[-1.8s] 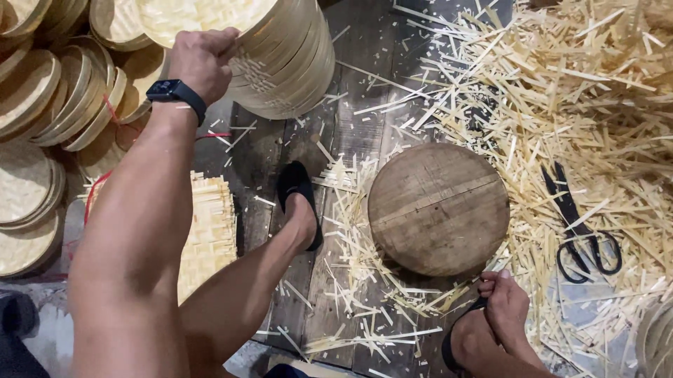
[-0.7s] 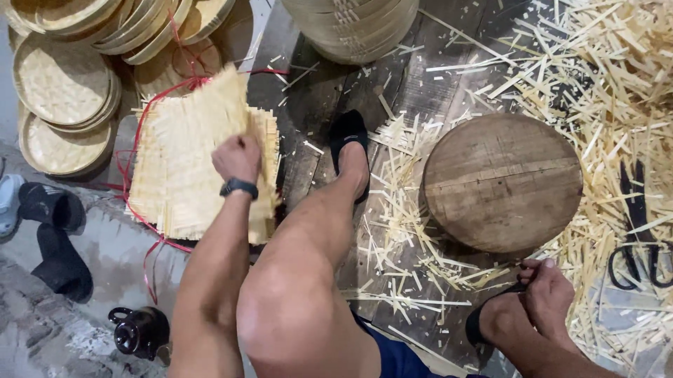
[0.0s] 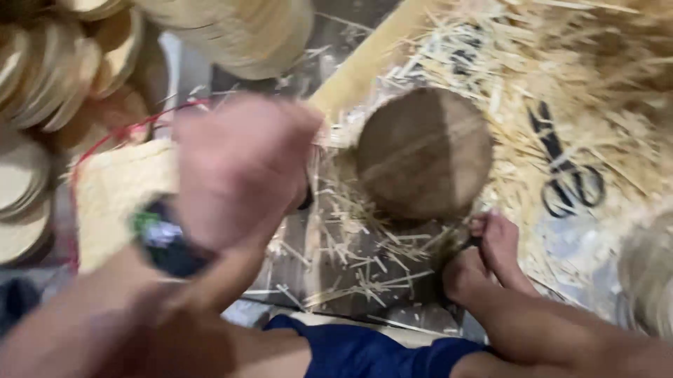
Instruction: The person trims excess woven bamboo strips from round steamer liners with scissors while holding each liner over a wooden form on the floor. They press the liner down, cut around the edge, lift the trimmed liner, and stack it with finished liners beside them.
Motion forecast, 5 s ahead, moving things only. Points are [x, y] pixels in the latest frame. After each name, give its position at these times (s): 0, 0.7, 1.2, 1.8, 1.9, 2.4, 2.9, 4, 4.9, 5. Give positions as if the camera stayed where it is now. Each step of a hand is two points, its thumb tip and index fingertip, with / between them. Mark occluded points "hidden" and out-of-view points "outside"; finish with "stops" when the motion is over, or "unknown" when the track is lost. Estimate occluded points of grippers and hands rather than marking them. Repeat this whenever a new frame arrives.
woven bamboo mat: [363, 65] [440, 163] [437, 166] [440, 160] [439, 163] [458, 154] [481, 158] [414, 154] [435, 150] [435, 150]
woven bamboo mat: hidden [420, 162] [166, 155] [174, 204] stops
left hand: [304, 114]/[313, 132] [364, 152]/[353, 147] [325, 148]/[311, 139] [359, 157]/[339, 156] [366, 161]/[350, 162] [401, 177]/[391, 166] [437, 209]/[438, 204] [365, 160]/[346, 152] [560, 143]/[576, 87] [503, 107]/[523, 115]
right hand: [497, 210]/[478, 221] [504, 195]/[496, 196] [494, 190]/[497, 194] [439, 199]/[443, 167] [439, 201]/[442, 168] [442, 196]/[447, 163] [438, 198]/[443, 167] outside unknown

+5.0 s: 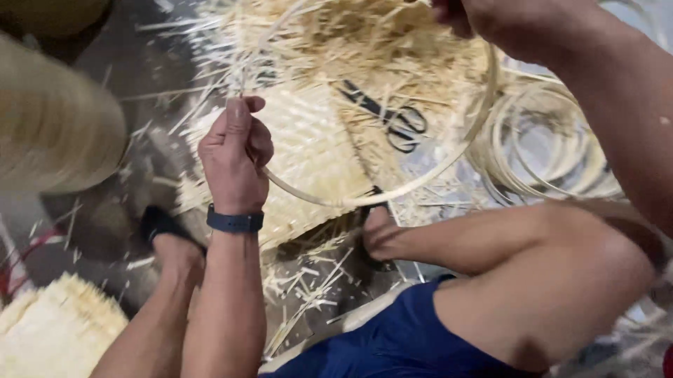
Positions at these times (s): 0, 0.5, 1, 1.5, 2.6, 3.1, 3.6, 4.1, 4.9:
woven bamboo mat: [289, 163] [289, 163] [289, 163] [289, 163] [282, 164] [277, 164] [270, 158] [270, 158] [286, 154]
bamboo hoop: [368, 92] [268, 144] [256, 165] [267, 169] [267, 158] [268, 151] [270, 160] [270, 160] [283, 163]
left hand: [233, 105]/[263, 104] [178, 168]/[193, 183] [199, 191]/[195, 190] [219, 203]/[212, 199] [241, 130]/[228, 116] [245, 116]/[249, 124] [225, 126]/[231, 133] [176, 171]/[183, 180] [167, 179]/[210, 171]
right hand: outside/[424, 4] [346, 68]/[346, 92] [321, 139]/[322, 129] [324, 137]/[328, 132] [273, 229]/[264, 191] [260, 125]/[253, 110] [321, 97]/[317, 100] [410, 83]/[415, 85] [368, 122]/[331, 119]

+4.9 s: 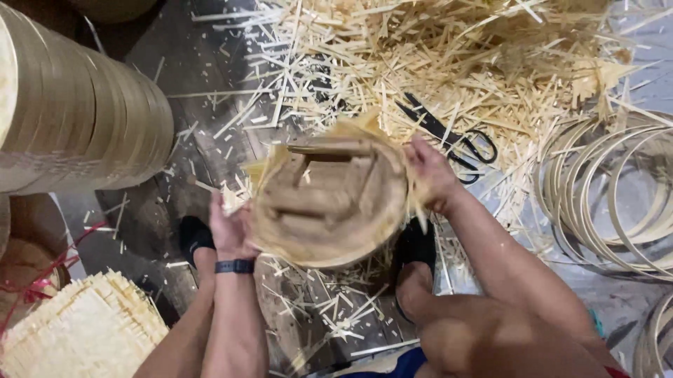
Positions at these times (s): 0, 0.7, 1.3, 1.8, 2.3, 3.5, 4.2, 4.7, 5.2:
black scissors: [450, 138] [447, 152] [391, 158] [388, 154] [400, 153] [385, 149] [374, 147] [369, 149] [371, 155]
woven bamboo mat: [334, 189] [330, 196] [326, 197] [326, 197] [327, 194] [329, 195] [330, 201] stops
left hand: [212, 194]/[255, 186] [358, 168]/[298, 166] [369, 202]/[332, 161] [363, 219]/[345, 168] [354, 234]/[357, 183] [363, 237]/[346, 192] [331, 242]/[349, 216] [366, 211]/[332, 168] [352, 237]/[349, 183]
right hand: [442, 164]/[395, 146] [458, 180]/[469, 163] [408, 173]/[427, 162] [415, 169]/[426, 158] [418, 165]/[439, 161] [409, 167]/[426, 154] [402, 158]/[416, 147] [393, 167]/[409, 151] [401, 160]/[410, 151]

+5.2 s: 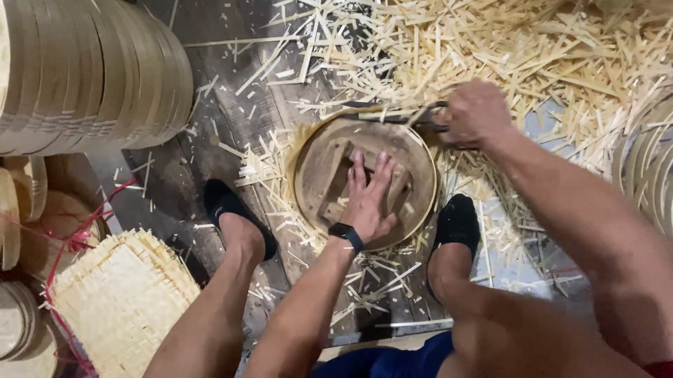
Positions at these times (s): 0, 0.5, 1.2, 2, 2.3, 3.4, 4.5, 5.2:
black scissors: [419, 118] [426, 116] [455, 119] [428, 119] [429, 119] [433, 130] [515, 107] [515, 107]
left hand: [392, 218]/[392, 159] [370, 212]/[404, 184] [393, 220]/[380, 172] [366, 225]/[388, 188] [417, 191]/[368, 146] [404, 218]/[384, 158] [408, 125]/[391, 124] [315, 154]/[309, 150]
right hand: [456, 127]/[469, 116] [461, 130]/[476, 116] [481, 125]/[508, 124] [464, 132]/[482, 124] [450, 137]/[472, 109] [453, 152]/[478, 133] [427, 176]/[434, 178] [438, 178]/[443, 175]

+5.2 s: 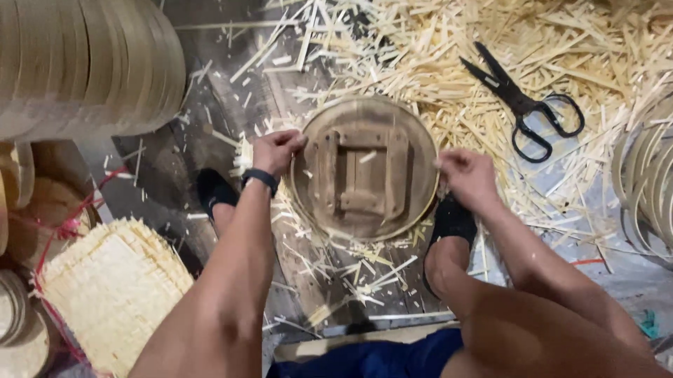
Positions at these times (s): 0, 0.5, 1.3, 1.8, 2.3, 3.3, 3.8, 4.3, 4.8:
round wooden form: [362, 168] [359, 156] [426, 157] [401, 178] [384, 164] [350, 135] stops
woven bamboo mat: hidden hidden [331, 115] [311, 134] [338, 135] outside hidden hidden hidden
woven bamboo mat: [111, 296] [111, 296] [111, 296] [111, 296] [111, 296] [111, 296] [111, 296] [110, 327] [117, 328]
bamboo hoop: [362, 168] [359, 157] [331, 115] [311, 134] [338, 135] outside hidden hidden hidden
left hand: [306, 145]/[300, 141] [324, 216]/[316, 217] [289, 176]/[267, 146] [203, 114]/[219, 129] [415, 192]/[400, 157] outside outside [178, 284]/[146, 306] [193, 297]/[185, 309]
right hand: [432, 169]/[437, 166] [424, 176]/[432, 177] [473, 108]/[418, 113] [452, 147]/[409, 156] [436, 179]/[422, 187] [434, 176]/[424, 183] [430, 170]/[423, 177] stops

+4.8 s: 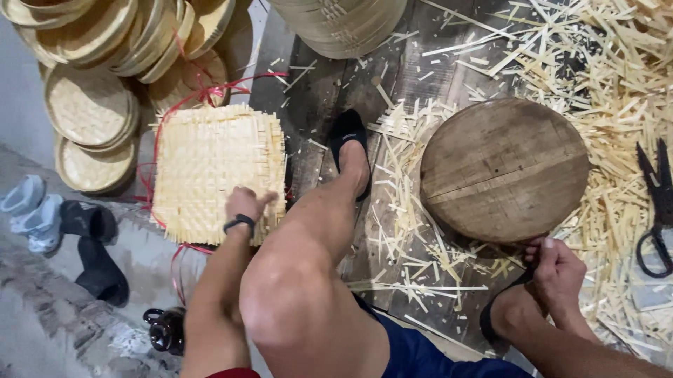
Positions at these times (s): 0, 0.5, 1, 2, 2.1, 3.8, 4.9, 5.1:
woven bamboo mat: [213, 173] [207, 148] [535, 172] [583, 175] [575, 175] [516, 157] stops
bamboo hoop: hidden hidden hidden hidden hidden [646, 136] [516, 158] [517, 160]
left hand: [269, 197]/[253, 202] [219, 175]/[202, 173] [454, 254]/[463, 247] [523, 223]/[528, 223] [523, 223]/[528, 222] [491, 63]/[513, 77] [437, 137]/[435, 132] [438, 137]/[434, 132]
right hand: [546, 241]/[531, 244] [549, 249]/[536, 248] outside/[616, 204] [500, 208]/[510, 181] [500, 214]/[509, 189] outside [612, 180]/[625, 165] [615, 180]/[629, 170]

